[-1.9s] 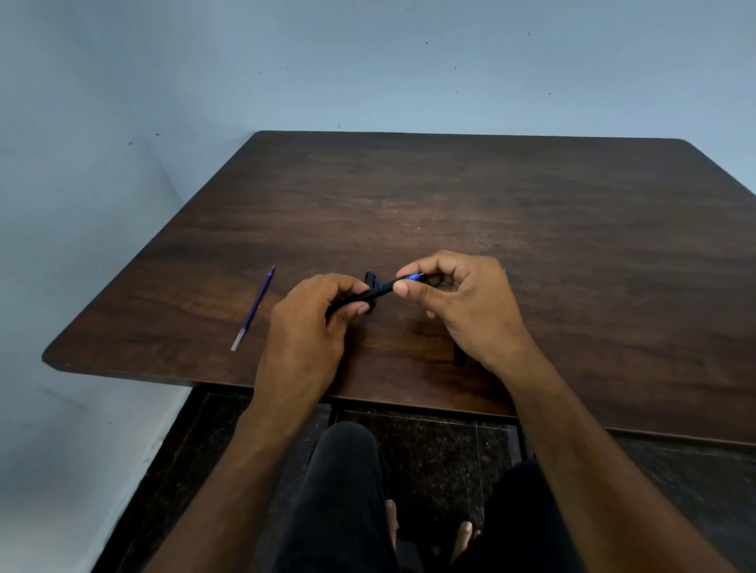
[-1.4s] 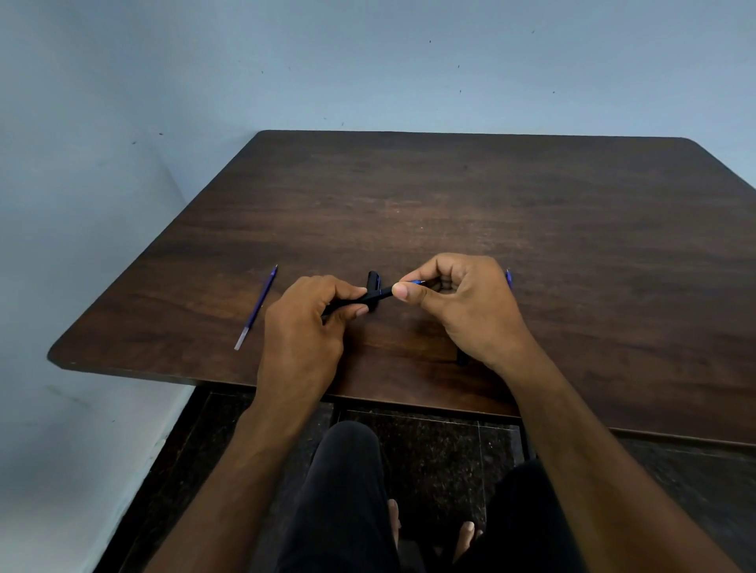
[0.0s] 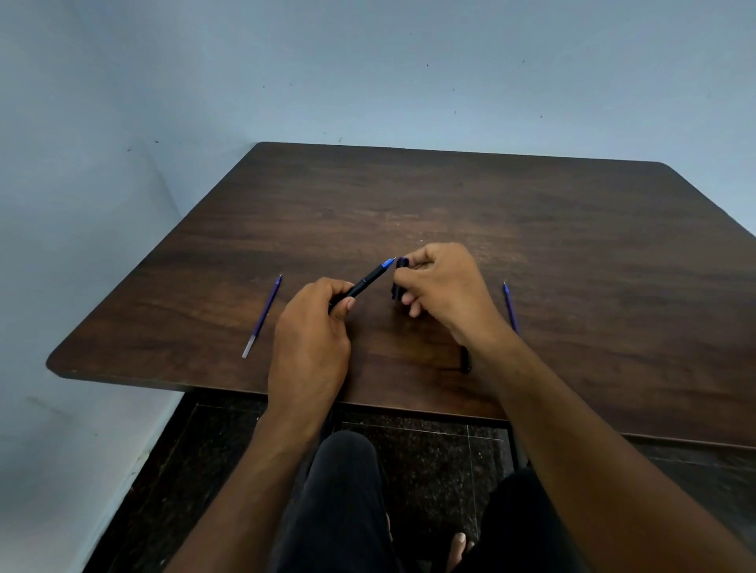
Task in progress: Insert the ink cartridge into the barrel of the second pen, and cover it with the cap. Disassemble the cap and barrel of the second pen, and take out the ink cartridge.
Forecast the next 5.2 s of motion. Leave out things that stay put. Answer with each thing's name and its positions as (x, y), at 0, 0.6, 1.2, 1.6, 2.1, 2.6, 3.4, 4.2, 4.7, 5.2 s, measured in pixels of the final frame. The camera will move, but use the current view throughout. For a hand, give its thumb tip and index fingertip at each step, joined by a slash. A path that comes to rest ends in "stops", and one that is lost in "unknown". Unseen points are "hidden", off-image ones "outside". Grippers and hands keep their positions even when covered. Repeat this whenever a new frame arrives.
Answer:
black pen with blue tip: (347, 295) (350, 296) (354, 294) (352, 295) (350, 298) (347, 300) (387, 276) (609, 332) (615, 336) (611, 340)
black pen cap: (399, 278) (413, 249) (390, 266) (387, 268) (383, 274) (377, 277) (414, 239) (590, 297) stops
left hand: (346, 296)/(351, 285) (348, 298)/(352, 288) (352, 299)/(354, 281) (349, 300)/(350, 281) (345, 303)/(346, 284) (339, 304)/(344, 286) (383, 287)/(388, 271) (581, 286)/(583, 283) (593, 303)/(590, 295) (552, 273)/(554, 262)
right hand: (396, 276)/(398, 274) (416, 244)/(415, 249) (391, 262)/(391, 272) (392, 266)/(386, 273) (389, 270)/(380, 278) (384, 273)/(374, 280) (382, 270)/(387, 282) (592, 308)/(610, 340) (597, 314)/(610, 331) (606, 310)/(609, 323)

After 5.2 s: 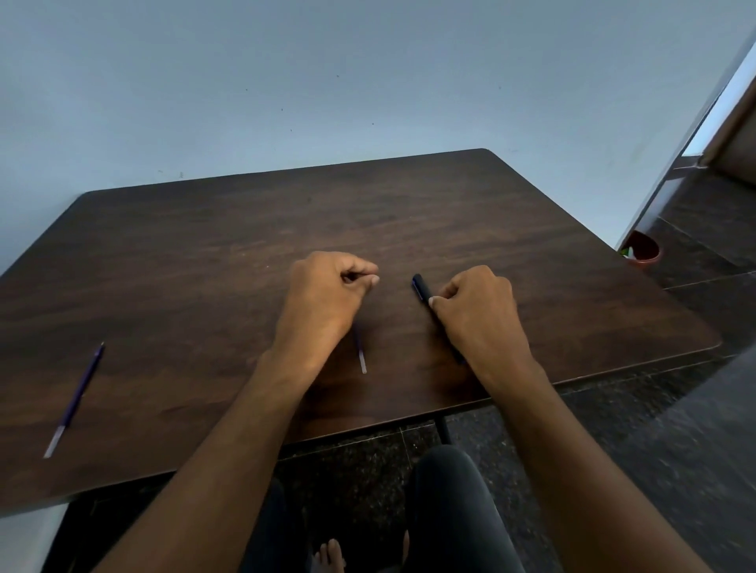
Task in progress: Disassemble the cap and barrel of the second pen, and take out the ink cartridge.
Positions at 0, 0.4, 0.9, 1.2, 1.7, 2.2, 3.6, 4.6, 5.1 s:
black pen barrel: (305, 356) (305, 356) (303, 354) (296, 354) (283, 352) (281, 327) (309, 370) (291, 373) (294, 372)
black pen cap: (309, 307) (309, 307) (307, 306) (286, 301) (263, 290) (264, 284) (251, 302) (240, 307) (232, 311)
black and blue pen grip section: hidden hidden hidden hidden hidden hidden (276, 325) (264, 316) (258, 324)
left hand: (375, 275)/(375, 264) (284, 288)/(284, 278) (265, 314)/(272, 300) (263, 306)/(265, 293) (262, 282)/(274, 288) (261, 277)/(272, 275) (262, 291)/(251, 313) (258, 308)/(274, 302) (259, 316)/(263, 319)
right hand: (430, 295)/(438, 306) (351, 303)/(358, 315) (294, 322)/(311, 314) (280, 317)/(301, 333) (272, 313)/(263, 330) (277, 298)/(268, 315) (287, 343)/(288, 346) (280, 335)/(269, 351) (281, 346)/(271, 357)

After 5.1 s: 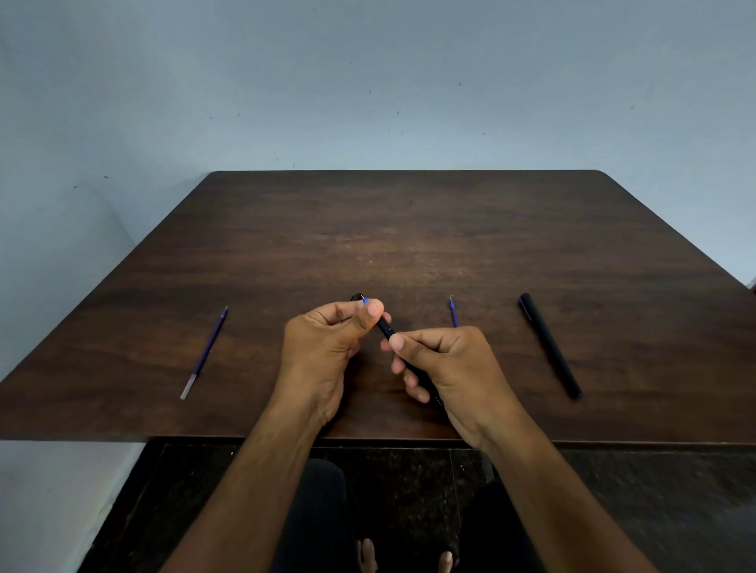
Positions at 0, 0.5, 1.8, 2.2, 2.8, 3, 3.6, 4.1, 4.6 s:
left hand: (381, 308)/(381, 312) (376, 309)/(389, 301) (380, 314)/(389, 306) (378, 313)/(393, 298) (380, 309)/(393, 297) (380, 310)/(388, 305) (384, 312)/(394, 299) (377, 308)/(392, 295) (377, 308)/(379, 312)

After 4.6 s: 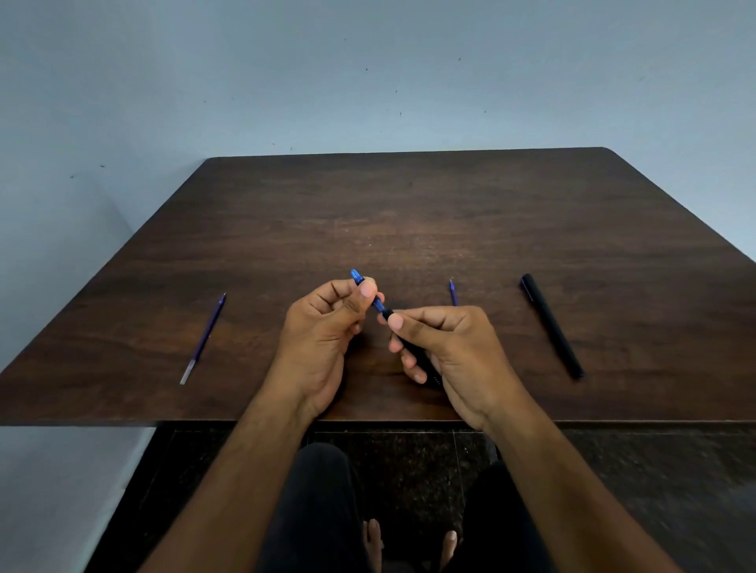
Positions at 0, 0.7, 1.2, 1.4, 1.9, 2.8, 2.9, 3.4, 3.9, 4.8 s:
black pen barrel: (416, 350) (416, 349) (420, 345) (419, 345) (418, 345) (416, 347) (416, 347) (407, 352) (361, 351) (328, 357)
black and blue pen grip section: (369, 291) (338, 258) (345, 306) (352, 314) (352, 324) stops
blue ink cartridge: hidden (377, 299) (388, 292) (389, 291) (389, 293) (387, 300) (383, 301) (316, 273) (205, 319) (196, 323)
left hand: (374, 289)/(376, 294) (338, 255)/(331, 249) (357, 307)/(348, 298) (361, 312)/(351, 309) (367, 319)/(349, 305) (376, 276)/(375, 295) (361, 269)/(367, 286) (302, 240)/(308, 252) (260, 269)/(251, 281) (249, 299)/(233, 314)
right hand: (394, 321)/(382, 319) (394, 320)/(383, 311) (402, 316)/(386, 317) (405, 318)/(387, 319) (403, 319)/(387, 320) (399, 320)/(383, 320) (396, 320)/(383, 321) (386, 329)/(374, 327) (333, 324)/(326, 325) (295, 330)/(293, 331)

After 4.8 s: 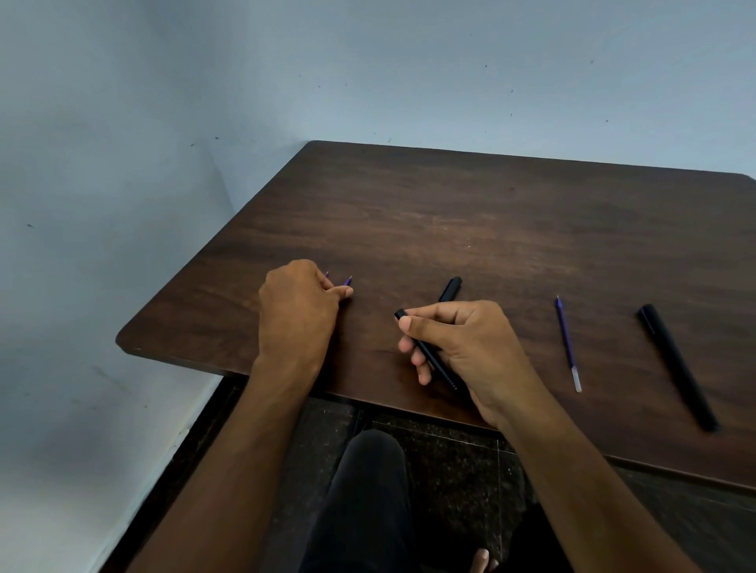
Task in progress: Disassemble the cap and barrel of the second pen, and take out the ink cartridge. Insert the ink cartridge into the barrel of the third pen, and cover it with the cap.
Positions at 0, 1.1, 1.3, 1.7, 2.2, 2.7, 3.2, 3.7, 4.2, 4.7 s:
black pen barrel: (431, 353) (431, 356) (446, 345) (482, 325) (494, 325) (484, 316) (485, 320) (484, 327) (486, 321) (490, 314)
blue ink cartridge: (568, 344) (568, 344) (568, 344) (568, 344) (568, 344) (568, 344) (589, 348) (582, 334) (636, 283) (585, 293)
left hand: (353, 283)/(338, 295) (333, 282)/(323, 283) (337, 273)/(319, 269) (359, 271)/(345, 262) (508, 312)/(504, 297) (508, 319)/(514, 297) (508, 327)/(516, 304) (503, 330)/(517, 308) (499, 317)/(520, 297) (514, 310)/(518, 290)
right hand: (403, 321)/(399, 321) (405, 322)/(401, 324) (426, 307)/(418, 314) (475, 286)/(469, 289) (504, 287)/(497, 298) (559, 317)/(597, 327) (553, 317)/(589, 327) (535, 308)/(559, 328) (603, 273)/(601, 284) (541, 294)/(539, 303)

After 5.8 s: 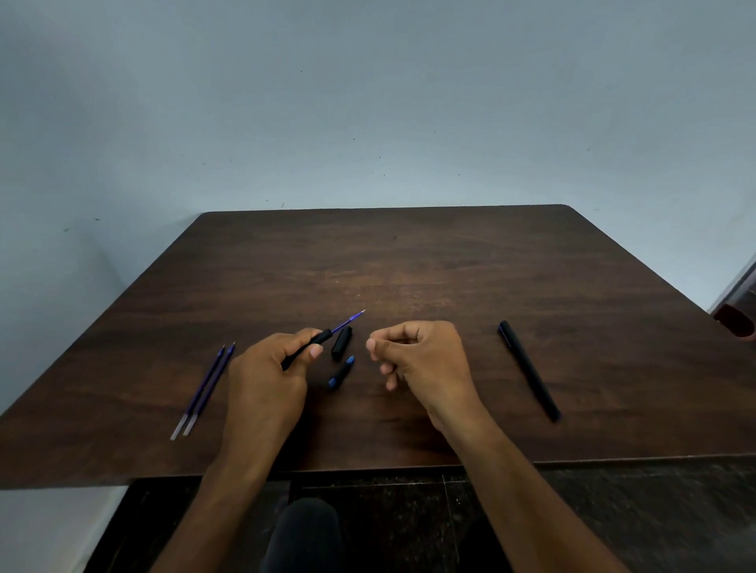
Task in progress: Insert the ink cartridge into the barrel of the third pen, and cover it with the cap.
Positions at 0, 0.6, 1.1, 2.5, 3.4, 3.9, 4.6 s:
black pen barrel: (297, 353) (289, 359) (313, 363) (331, 363) stops
black and blue pen grip section: (341, 372) (349, 358) (414, 313) (384, 333) (378, 336) (379, 338) (378, 343)
blue ink cartridge: (343, 324) (336, 330) (360, 336) hidden hidden hidden hidden
left hand: (315, 347)/(317, 326) (303, 354)/(307, 332) (325, 358)/(333, 337) (345, 358)/(353, 336) stops
right hand: (371, 341)/(373, 345) (348, 359)/(372, 372) (408, 316)/(397, 319) (377, 336)/(372, 340) (381, 346)/(375, 336) (380, 339)/(377, 337) (375, 335)/(378, 344)

